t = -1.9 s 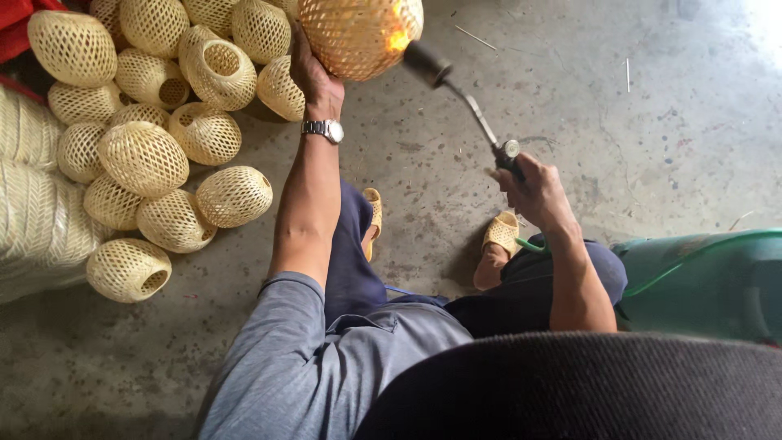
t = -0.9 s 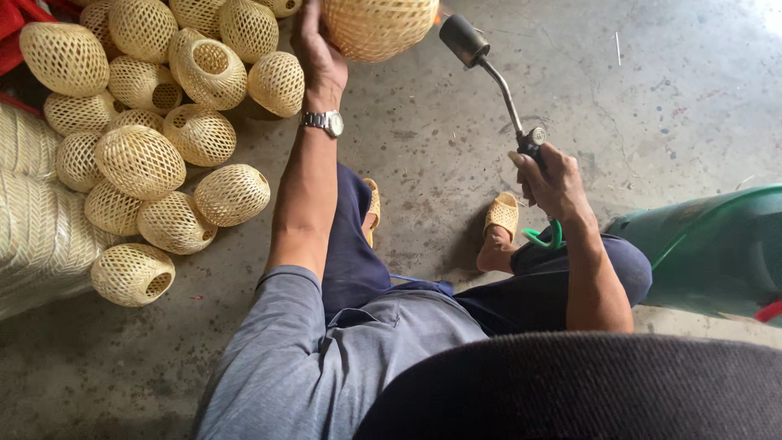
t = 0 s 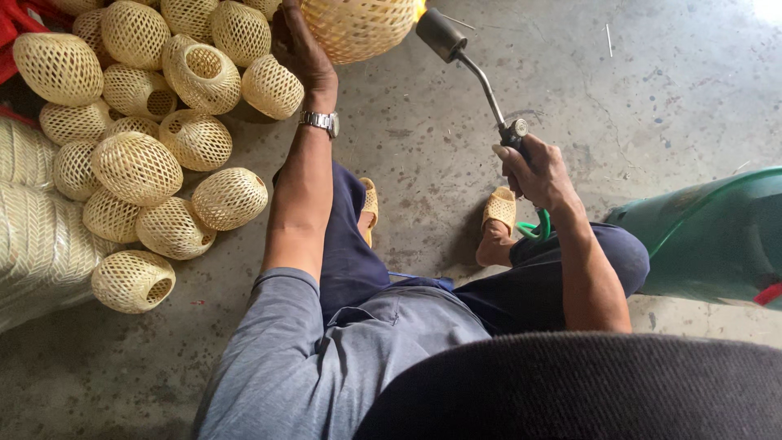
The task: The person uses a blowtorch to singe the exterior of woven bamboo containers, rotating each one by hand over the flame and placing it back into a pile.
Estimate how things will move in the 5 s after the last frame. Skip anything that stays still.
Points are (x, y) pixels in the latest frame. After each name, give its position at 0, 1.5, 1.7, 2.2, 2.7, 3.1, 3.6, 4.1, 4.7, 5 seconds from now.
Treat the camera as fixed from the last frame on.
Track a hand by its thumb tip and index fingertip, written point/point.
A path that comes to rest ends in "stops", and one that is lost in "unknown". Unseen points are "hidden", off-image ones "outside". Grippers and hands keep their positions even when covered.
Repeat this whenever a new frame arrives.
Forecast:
gas blowtorch with green hose: (497, 112) (542, 100) (554, 94) (552, 92) (552, 83) (539, 80) (513, 83) (486, 96) (508, 94) (519, 89)
woven bamboo basket: (357, 15) (367, 71) (363, 89) (362, 96) (350, 59) (353, 41) (354, 24) (345, 25) (343, 31) (346, 42)
left hand: (291, 9)/(308, 10) (319, 26)/(324, 19) (313, 32)/(324, 30) (302, 45)/(320, 47) (296, 38)/(320, 37) (302, 35)/(331, 31) (300, 31)/(326, 24) (278, 39)/(296, 26) (271, 20)/(299, 10) (273, 23)/(299, 10)
right hand: (498, 154)/(507, 170) (571, 129)/(588, 149) (590, 124)/(607, 142) (590, 119)/(604, 137) (584, 118)/(595, 135) (568, 117)/(582, 137) (536, 121)/(551, 138) (507, 130)/(517, 142) (527, 130)/(536, 146) (539, 129)/(547, 147)

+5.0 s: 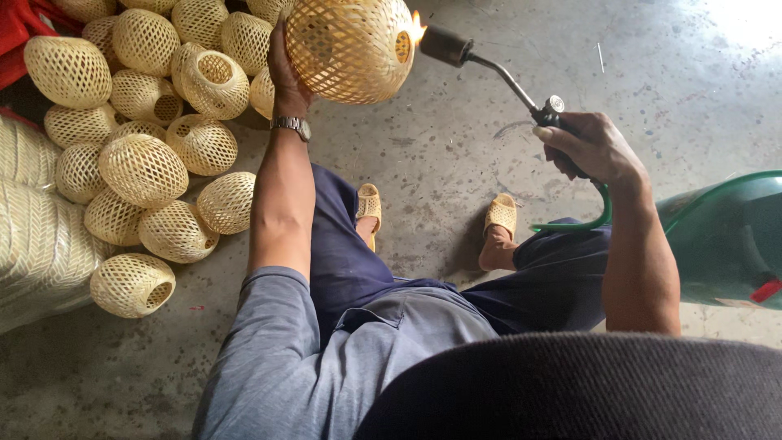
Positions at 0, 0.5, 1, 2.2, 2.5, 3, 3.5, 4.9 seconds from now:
gas blowtorch with green hose: (520, 93) (519, 98) (533, 97) (514, 52) (485, 48) (544, 54) (545, 57) (492, 101)
woven bamboo basket: (349, 45) (361, 54) (363, 69) (408, 77) (437, 101) (472, 101) (474, 106) (356, 14)
left hand: (278, 25)/(303, 13) (294, 30)/(304, 23) (295, 33)/(315, 22) (426, 120)/(433, 99) (451, 154)/(468, 137) (389, 73)/(390, 94) (407, 90)/(420, 98) (333, 45)/(321, 32)
right hand: (540, 133)/(548, 151) (540, 136)/(551, 153) (555, 133)/(566, 151) (494, 97)/(518, 102) (470, 102)/(501, 92) (530, 92)/(539, 100) (531, 98)/(542, 106) (514, 131)/(515, 149)

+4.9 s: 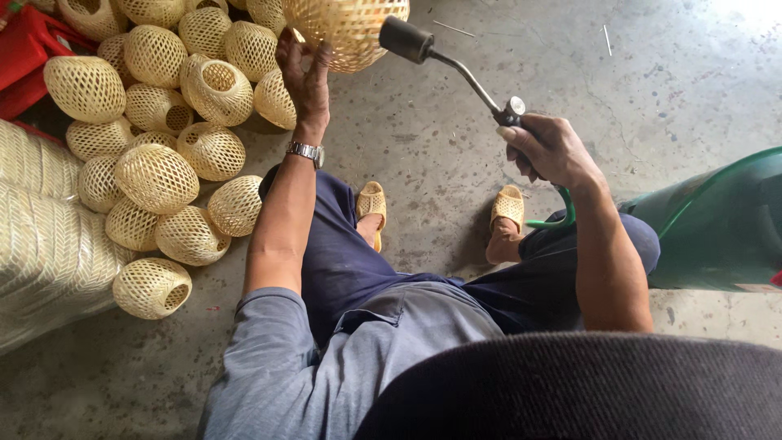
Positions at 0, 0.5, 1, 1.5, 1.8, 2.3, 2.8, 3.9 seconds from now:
gas blowtorch with green hose: (484, 95) (495, 78) (509, 74) (544, 89) (562, 88) (545, 87) (533, 87) (498, 100)
woven bamboo basket: (347, 18) (347, 24) (349, 32) (350, 80) (345, 90) (346, 87) (353, 63) (361, 51)
left hand: (325, 50)/(314, 39) (342, 59)/(322, 55) (342, 65)/(318, 54) (294, 64)/(303, 46) (280, 66)/(308, 66) (308, 100)/(343, 99) (321, 95)/(358, 94) (324, 94)/(344, 87)
right hand: (508, 124)/(510, 143) (511, 114)/(520, 137) (529, 110)/(537, 133) (582, 117)/(590, 141) (604, 113)/(603, 133) (581, 110)/(586, 132) (563, 117)/(574, 141) (525, 119)/(540, 143)

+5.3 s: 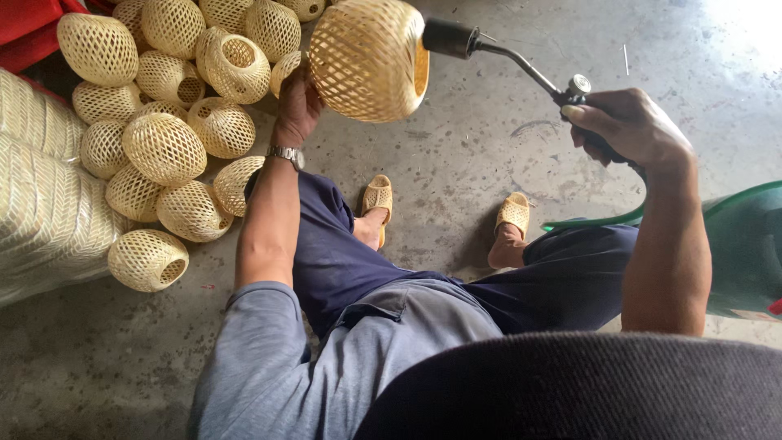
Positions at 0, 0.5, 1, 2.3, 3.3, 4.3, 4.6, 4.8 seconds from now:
gas blowtorch with green hose: (541, 81) (522, 85) (532, 90) (499, 78) (573, 104) (568, 74) (579, 62) (601, 40)
woven bamboo basket: (368, 59) (357, 52) (355, 56) (350, 43) (402, 49) hidden hidden hidden
woven bamboo basket: (287, 75) (287, 75) (287, 75) (287, 75) (287, 75) (292, 91) (295, 85) (282, 87)
left hand: (302, 63)/(317, 67) (297, 65)/(309, 50) (291, 67)/(305, 49) (307, 71)/(322, 78) (390, 71)/(379, 65) (296, 108)/(279, 119) (303, 94)/(272, 85) (330, 79)/(311, 50)
right hand: (570, 109)/(578, 135) (549, 117)/(561, 140) (555, 112)/(568, 134) (515, 112)/(525, 134) (576, 140)/(574, 163) (564, 107)/(561, 129) (574, 96)/(569, 119) (597, 72)/(592, 97)

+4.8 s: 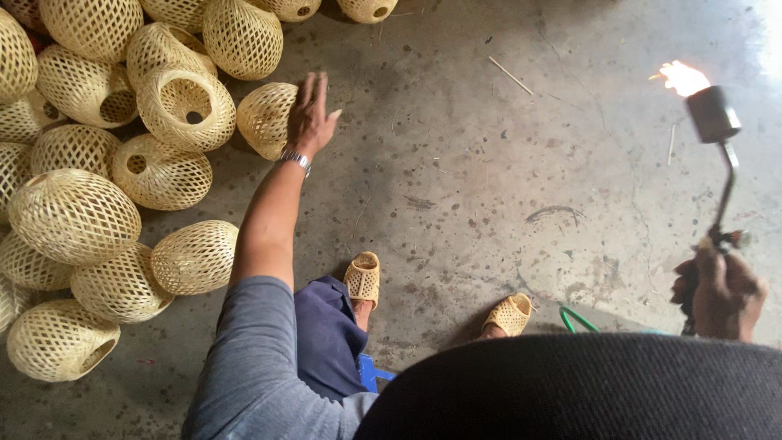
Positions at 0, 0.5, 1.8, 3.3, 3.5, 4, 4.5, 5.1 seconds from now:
gas blowtorch with green hose: (723, 205) (703, 226) (676, 159) (706, 158) (696, 132) (645, 95) (595, 86) (587, 95)
woven bamboo basket: (274, 120) (254, 81) stops
woven bamboo basket: (367, 7) (367, 7) outside outside (462, 5) (456, 41) outside outside
left hand: (338, 112)/(318, 73) (365, 40)/(363, 43) outside outside (443, 30)/outside (439, 55)/(427, 2) outside outside
right hand: (708, 248)/(688, 268) (722, 202)/(705, 214) (669, 187)/(653, 204) (682, 189)/(665, 202) (675, 161)/(660, 174) (628, 129)/(622, 145) (585, 137)/(580, 157) (586, 142)/(579, 161)

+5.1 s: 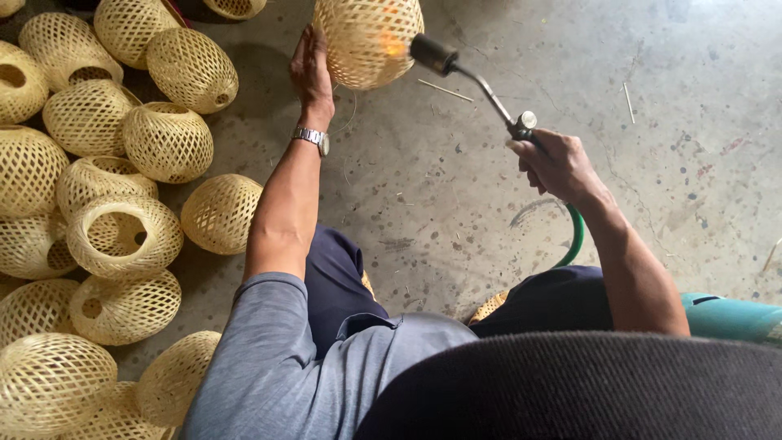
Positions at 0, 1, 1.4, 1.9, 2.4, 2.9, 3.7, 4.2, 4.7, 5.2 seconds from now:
gas blowtorch with green hose: (497, 105) (506, 100) (529, 74) (512, 38) (467, 0) outside (422, 13) (463, 9) (509, 18) (500, 26)
woven bamboo basket: (368, 35) (365, 32) (358, 43) (320, 35) (291, 3) outside outside (291, 7) (332, 39) (336, 39)
left hand: (316, 34)/(308, 22) (305, 9)/(315, 15) (293, 6)/(308, 8) (256, 35)/(274, 31) (253, 22)/(282, 17) (255, 27)/(279, 22) (258, 29)/(284, 24) (249, 22)/(277, 13) (265, 10)/(287, 9) (277, 2)/(289, 16)
right hand: (517, 140)/(522, 157) (524, 134)/(529, 153) (550, 117)/(556, 126) (542, 74)/(555, 90) (493, 42)/(502, 55) (449, 27)/(465, 43) (445, 47)/(459, 62) (490, 36)/(501, 59) (539, 49)/(554, 71) (523, 55)/(543, 74)

